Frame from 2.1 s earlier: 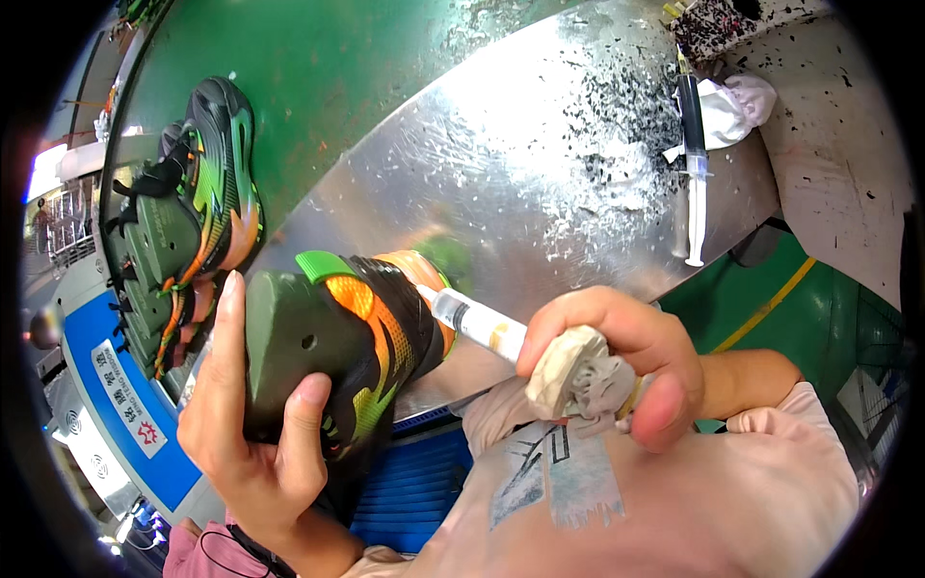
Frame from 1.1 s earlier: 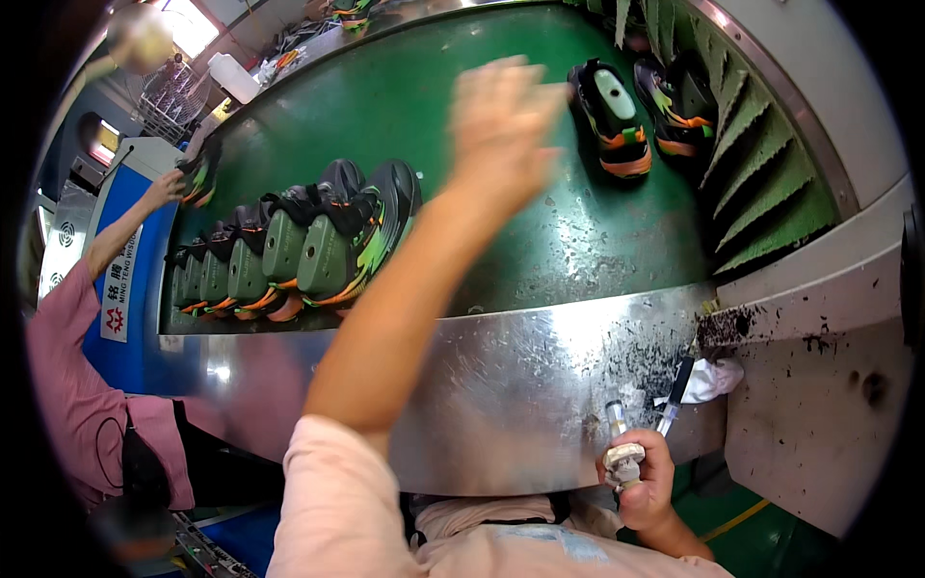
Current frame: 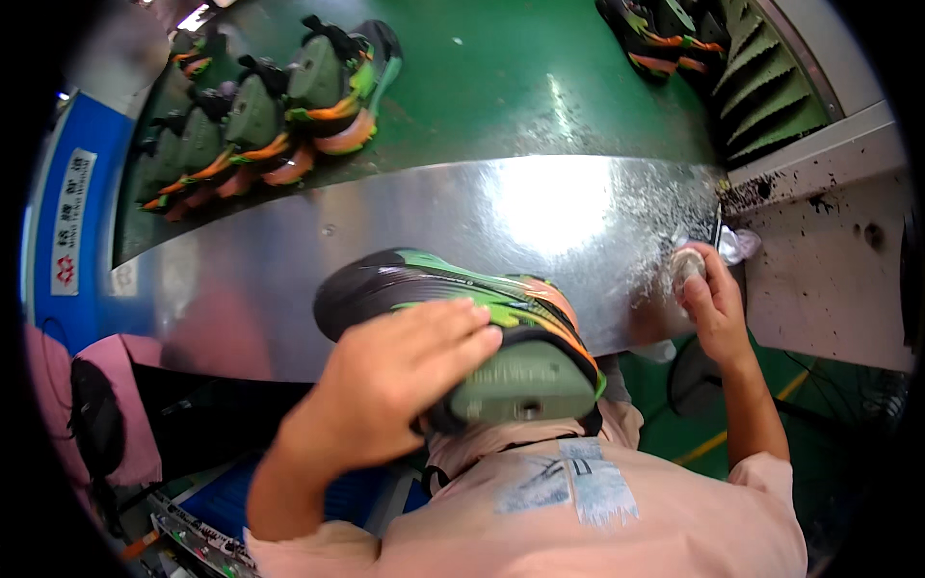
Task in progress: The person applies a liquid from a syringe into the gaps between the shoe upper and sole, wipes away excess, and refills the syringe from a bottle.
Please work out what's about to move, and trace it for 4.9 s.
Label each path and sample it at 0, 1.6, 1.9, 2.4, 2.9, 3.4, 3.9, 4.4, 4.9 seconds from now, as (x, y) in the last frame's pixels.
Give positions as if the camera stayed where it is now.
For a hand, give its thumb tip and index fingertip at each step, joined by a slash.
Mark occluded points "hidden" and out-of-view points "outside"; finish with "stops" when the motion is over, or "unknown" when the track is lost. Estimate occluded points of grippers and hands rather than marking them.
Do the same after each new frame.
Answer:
black, green and orange sneaker: (462, 325) (457, 379) (385, 385) (400, 351) (491, 338) (485, 357) (525, 381) (458, 393) outside
clear syringe with tape-wrapped plunger: (688, 269) (625, 364) (602, 383) (555, 344) (619, 341) (625, 416) (758, 396) (642, 424) (564, 525)
left hand: (445, 397)/(484, 338) (512, 497)/(533, 486) (412, 483)/(431, 481) (429, 464)/(444, 454) (568, 463)/(584, 456) (582, 518)/(606, 508) (577, 502)/(593, 492) (481, 523)/(477, 491) (378, 544)/(376, 469)
right hand: (689, 276)/(680, 253) (787, 317)/(620, 361) (757, 322)/(588, 376) (567, 118)/(527, 300) (599, 114)/(603, 253) (604, 222)/(629, 272) (883, 403)/(719, 354) (794, 438)/(626, 417) outside/(567, 525)

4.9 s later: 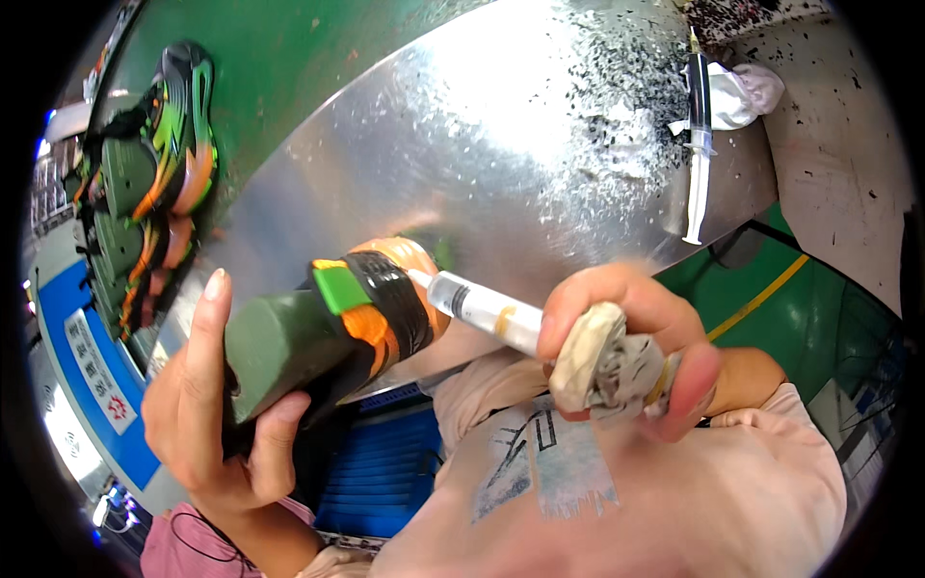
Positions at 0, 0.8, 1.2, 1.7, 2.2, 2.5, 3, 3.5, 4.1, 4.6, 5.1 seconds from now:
black, green and orange sneaker: (340, 329) (245, 234) (328, 190) (369, 267) (360, 284) (372, 285) (374, 298) (387, 323) (386, 323) (358, 313) (323, 313)
clear syringe with tape-wrapped plunger: (532, 329) (483, 99) (522, 145) stops
syringe of black liquid with white plunger: (699, 142) (699, 142) (651, 56) (744, 106) (429, 109) (337, 143) (386, 192) (494, 216) (729, 230) (656, 185) (577, 179)
left hand: (295, 395)/(217, 278) (160, 221)/(149, 179) (250, 236)/(245, 133) (296, 344)/(288, 312) (332, 358)/(337, 327) (345, 372)/(344, 341) (320, 402)/(324, 373) (340, 424)/(329, 402) (313, 407)/(292, 383) (263, 371)/(214, 315) (289, 400)/(195, 341)
right hand: (751, 384)/(519, 321) (503, 193)/(477, 103) (648, 138)/(630, 43) (746, 160)/(716, 71) unknown

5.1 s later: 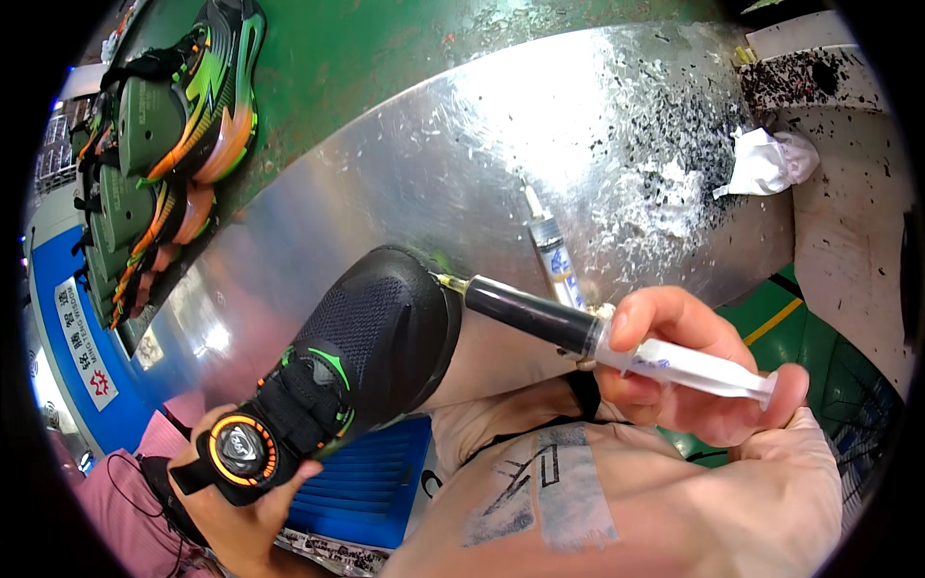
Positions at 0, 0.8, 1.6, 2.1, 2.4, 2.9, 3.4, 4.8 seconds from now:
black, green and orange sneaker: (340, 368) (368, 350) (352, 318) outside outside stops
black, green and orange sneaker: (195, 98) (195, 98) (195, 98) (195, 98) (234, 100) (301, 315) (412, 388) (447, 396)
syringe of black liquid with white plunger: (601, 338) (547, 417) (569, 422) (702, 255) (715, 256) (733, 201) (809, 259) (480, 481)
left hand: (323, 474)/(229, 420) (362, 479)/(305, 464) (289, 365)/(267, 365) outside (232, 86)/(174, 68) (283, 340)/(215, 274) (405, 466)/(408, 469) (438, 499)/(423, 502)
right hand: (854, 360)/(588, 319) (743, 541)/(518, 377) outside/(568, 412) (760, 398)/(693, 230) (775, 384)/(714, 231) (756, 299)/(715, 183) unknown

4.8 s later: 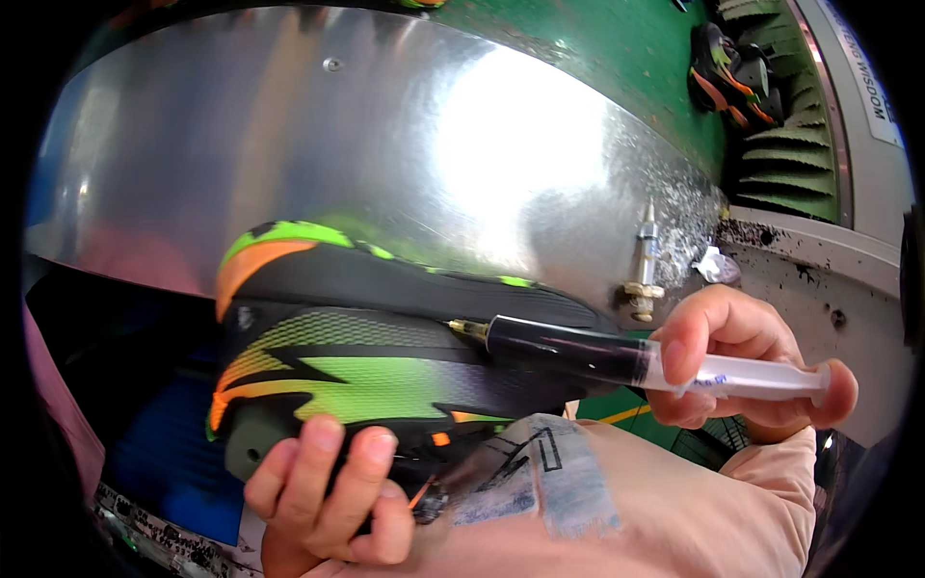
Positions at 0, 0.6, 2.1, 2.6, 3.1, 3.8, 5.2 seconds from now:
black, green and orange sneaker: (397, 354) (394, 317) (464, 291) (507, 282) (518, 285) (481, 273) (456, 246)
clear syringe with tape-wrapped plunger: (646, 263) (646, 263) (646, 263) (646, 263) (646, 263) hidden (598, 259)
syringe of black liquid with white plunger: (646, 364) (685, 356) (629, 337) (559, 397) (738, 275) (671, 165) (681, 241)
left hand: (389, 486)/(372, 490) (343, 440)/(294, 414) (500, 408)/(411, 404) (522, 366)/(436, 375) (461, 358)/(366, 316) (470, 409)/(373, 391) (434, 321)/(477, 279)
right hand: (891, 333)/(667, 352) (837, 383)/(717, 347) (750, 407)/(609, 319) (619, 538)/(571, 398) (704, 318)/(731, 222) (626, 174)/(641, 124) (589, 307)/(607, 259)

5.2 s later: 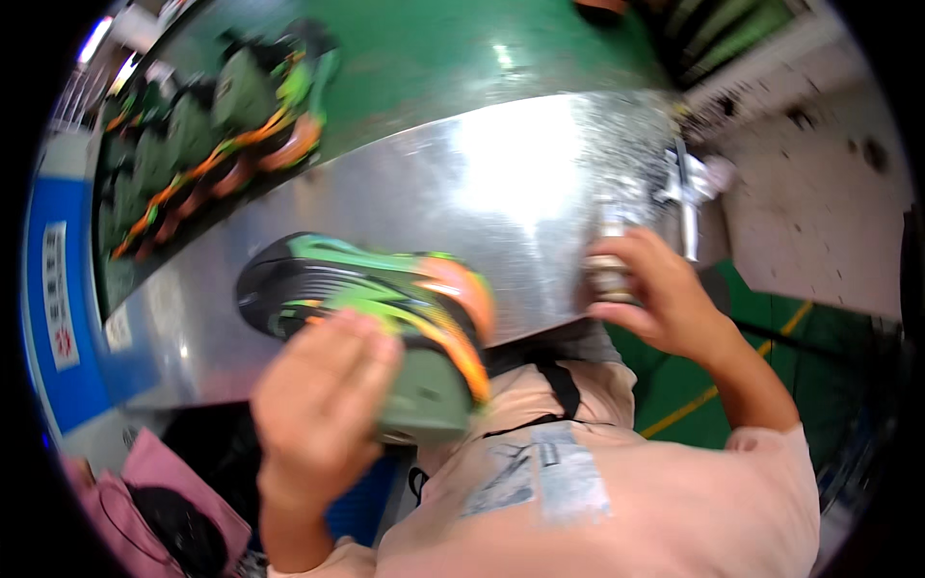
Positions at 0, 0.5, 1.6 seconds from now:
black, green and orange sneaker: (373, 321) (431, 347) (407, 363)
clear syringe with tape-wrapped plunger: (610, 257) (490, 312) (576, 361)
left hand: (379, 382)/(391, 344) (513, 448)/(527, 420) (441, 448)/(456, 431)
right hand: (602, 317)/(603, 259) (736, 196)/(507, 285) (739, 329)/(588, 347)

